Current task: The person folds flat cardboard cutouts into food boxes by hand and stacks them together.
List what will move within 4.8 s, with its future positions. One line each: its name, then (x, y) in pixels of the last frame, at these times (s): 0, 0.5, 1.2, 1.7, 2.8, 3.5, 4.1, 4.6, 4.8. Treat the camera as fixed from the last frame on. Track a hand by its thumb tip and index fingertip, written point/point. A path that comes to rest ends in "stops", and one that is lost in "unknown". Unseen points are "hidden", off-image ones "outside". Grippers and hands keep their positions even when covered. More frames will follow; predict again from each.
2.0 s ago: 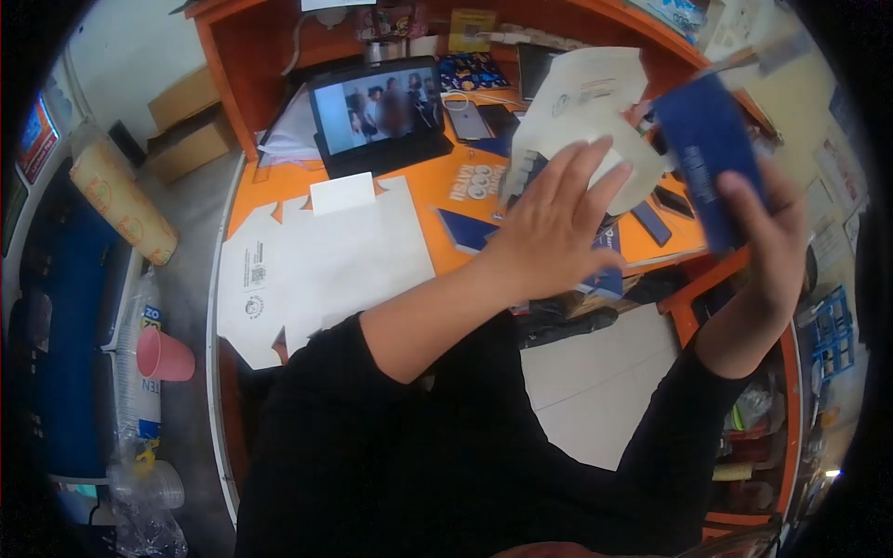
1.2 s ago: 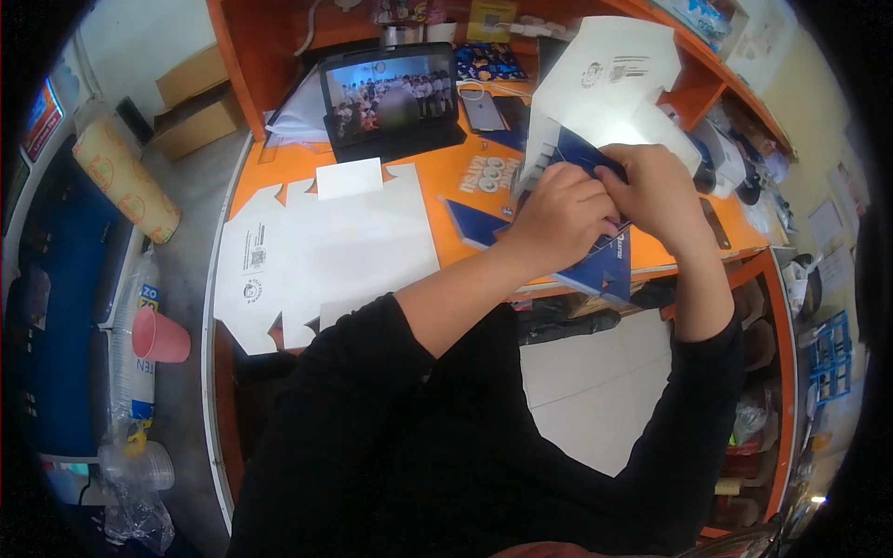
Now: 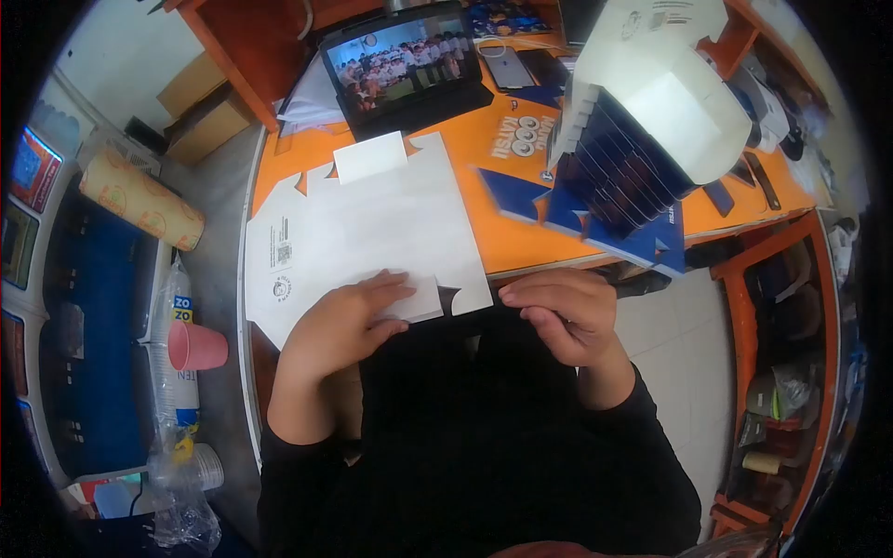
blue and orange cardboard food box: (370, 234) (393, 228) (369, 231) (356, 264) (275, 264) (340, 249) (306, 289) (326, 288) (330, 270)
left hand: (402, 332)/(407, 292) (370, 270)/(368, 276) (352, 295)/(354, 296) (301, 367)/(308, 357) (346, 337)/(357, 300) (395, 352)/(379, 327) (371, 315)/(368, 285) (310, 299)/(301, 273) (292, 288)/(282, 264)
right hand: (526, 307)/(513, 299) (517, 310)/(506, 293) (416, 302)/(424, 289) (468, 201)/(475, 185) (355, 359)/(334, 289) (392, 328)/(392, 324) (372, 295)/(400, 192) (385, 277)/(415, 174) (382, 279)/(419, 183)

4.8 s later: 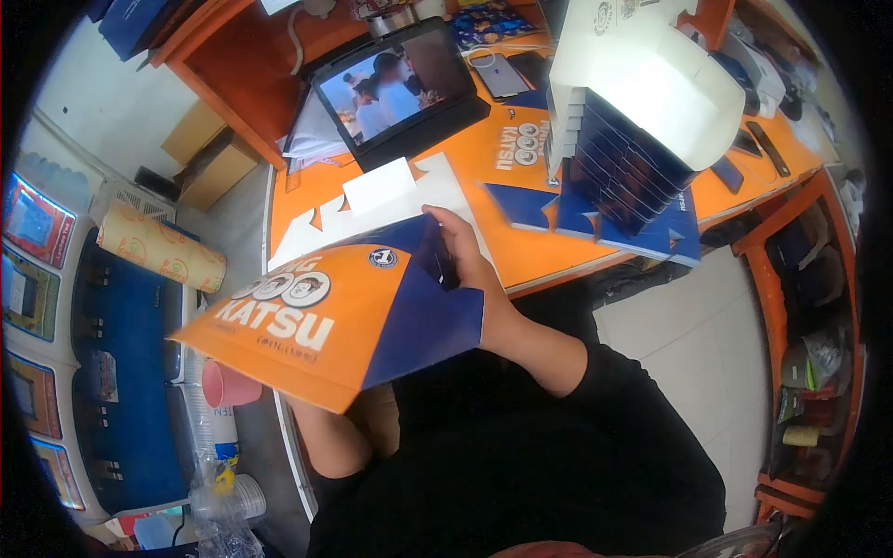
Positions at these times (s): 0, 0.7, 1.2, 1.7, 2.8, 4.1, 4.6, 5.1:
blue and orange cardboard food box: (349, 304) (324, 298) (317, 302) (294, 309) (745, 24) (652, 62) stops
left hand: (316, 322)/(304, 301) (378, 379)/(275, 314) (312, 439)/(238, 353) (291, 463)/(205, 363) (693, 188)/(689, 150) (688, 199)/(680, 189) (687, 186)/(679, 175) outside
right hand: (400, 308)/(424, 211) (416, 309)/(409, 217) (383, 359)/(392, 233) (393, 443)/(356, 238) (751, 49)/(722, 25) (675, 4)/(688, 30) (668, 22)/(680, 37) (687, 294)/(667, 274)

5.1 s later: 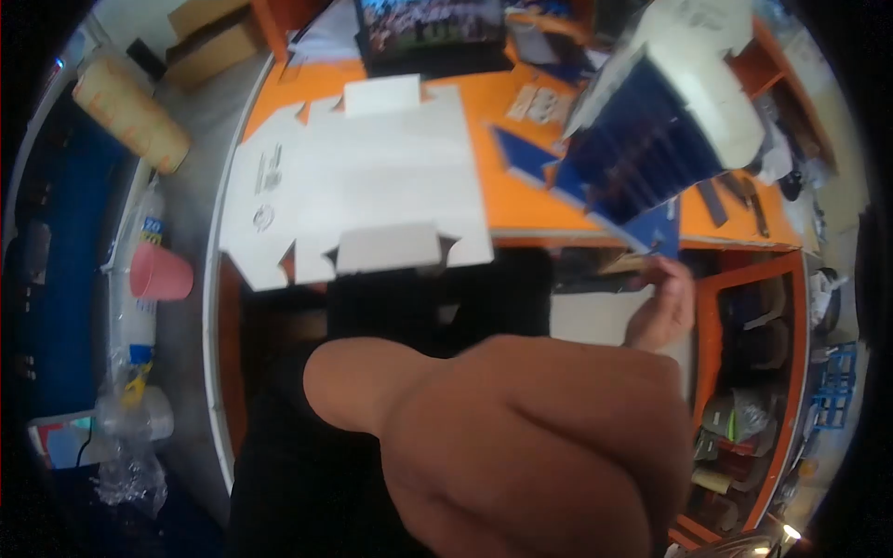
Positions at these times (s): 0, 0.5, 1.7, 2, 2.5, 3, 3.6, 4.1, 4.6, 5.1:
blue and orange cardboard food box: (360, 181) (360, 181) (361, 178) (369, 177) (359, 170) (354, 154) (254, 190) (355, 166) (355, 177) (299, 200)
left hand: outside/(583, 547) outside (375, 212)/(371, 214) (341, 206)/(346, 209) (347, 235)/(360, 235) (246, 232)/(237, 172) (292, 233)/(324, 221) (311, 276)/(317, 267) (316, 262)/(319, 253) (346, 278)/(339, 264)
right hand: (676, 282)/(659, 258) (578, 321)/(561, 307) (503, 271)/(506, 250) (478, 207)/(486, 174) (374, 245)/(370, 224) (494, 188)/(494, 121) (339, 309)/(329, 232) (417, 203)/(422, 135) (422, 213)/(445, 169) (361, 266)/(357, 252)

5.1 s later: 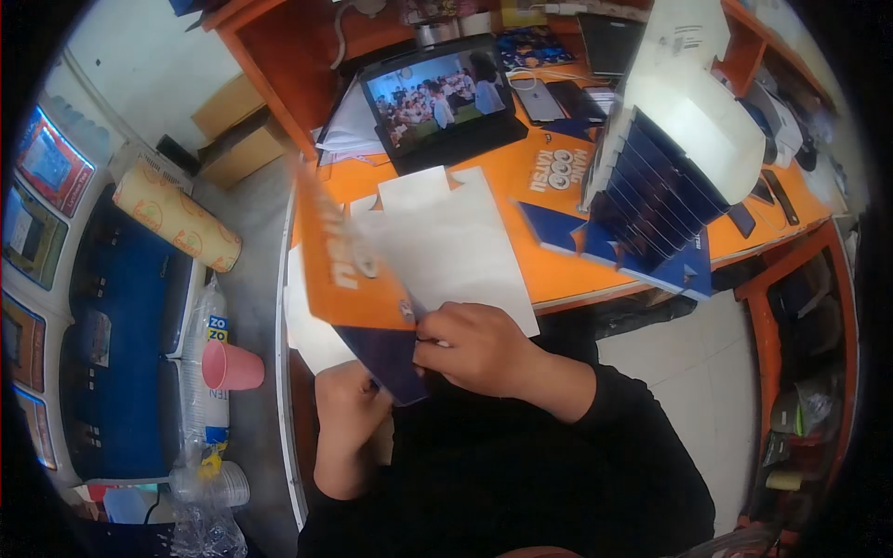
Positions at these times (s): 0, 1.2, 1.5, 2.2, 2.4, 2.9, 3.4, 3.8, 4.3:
blue and orange cardboard food box: (356, 300) (365, 331) (381, 290) (360, 316) (407, 279) (846, 208) (701, 70) (696, 86) (692, 94)
left hand: (408, 370)/(401, 360) (347, 326)/(316, 292) (337, 334)/(296, 281) (385, 442)/(288, 323) (397, 431)/(266, 300) (768, 357)/(828, 172) (715, 217)/(719, 198) (714, 211)/(713, 208) (699, 209)/(699, 201)
right hand: (420, 363)/(415, 353) (424, 331)/(454, 238) (439, 300)/(469, 216) (458, 413)/(461, 235) (512, 401)/(570, 199) (792, 343)/(809, 262) (727, 129)/(723, 110) (703, 135)/(703, 134) (683, 150)/(693, 179)

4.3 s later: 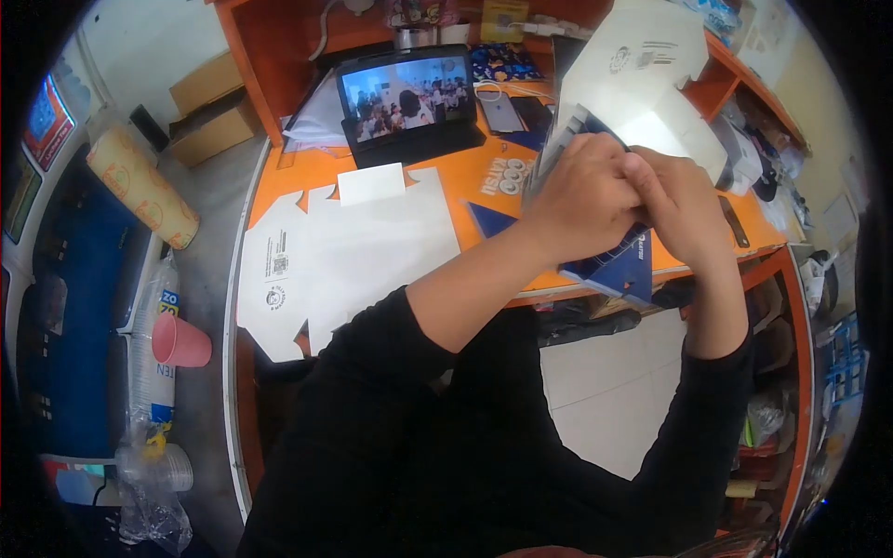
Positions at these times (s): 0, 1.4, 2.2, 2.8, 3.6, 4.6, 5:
blue and orange cardboard food box: (352, 254) (362, 249) (335, 247) (279, 277) (323, 270) (280, 290) (292, 319)
left hand: (638, 212)/(638, 204) (369, 289)/(367, 296) (347, 315)/(351, 314) (200, 324)/(227, 261) (307, 321)/(310, 278) (368, 327)/(353, 295) (289, 336)/(264, 307)
right hand: (624, 155)/(634, 185) (497, 324)/(484, 304) (384, 314)/(374, 294) (357, 411)/(327, 406) (344, 363)/(342, 301) (344, 341)/(382, 255) (358, 333)/(383, 242)

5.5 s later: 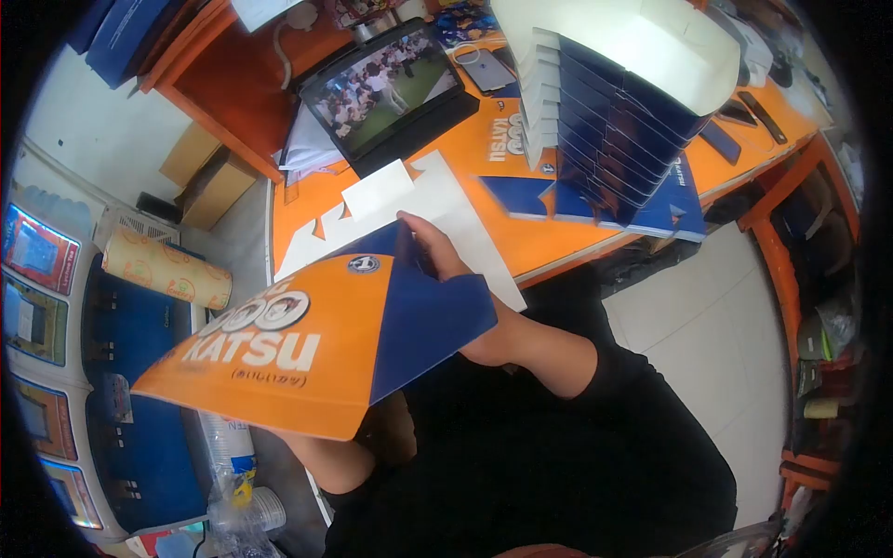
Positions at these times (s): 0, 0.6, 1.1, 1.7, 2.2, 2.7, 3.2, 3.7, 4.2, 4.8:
blue and orange cardboard food box: (332, 335) (339, 363) (371, 307) (295, 321) (195, 99) hidden outside outside (628, 0) (628, 0)
blue and orange cardboard food box: (384, 216) (384, 216) (384, 216) (384, 216) (384, 216) (384, 216) (384, 216) (384, 216) (379, 275) (365, 277)
left hand: (255, 356)/(229, 350) (267, 362)/(244, 353) (301, 344)/(280, 321) (329, 459)/(226, 377) (332, 208)/(39, 283) (672, 128)/(662, 94) (683, 130)/(674, 120) (653, 180)/(655, 114) (429, 348)/(425, 323) (401, 310)/(401, 313)
right hand: (395, 325)/(404, 218) (404, 336)/(400, 224) (404, 300)/(426, 209) (386, 397)/(375, 223) unknown

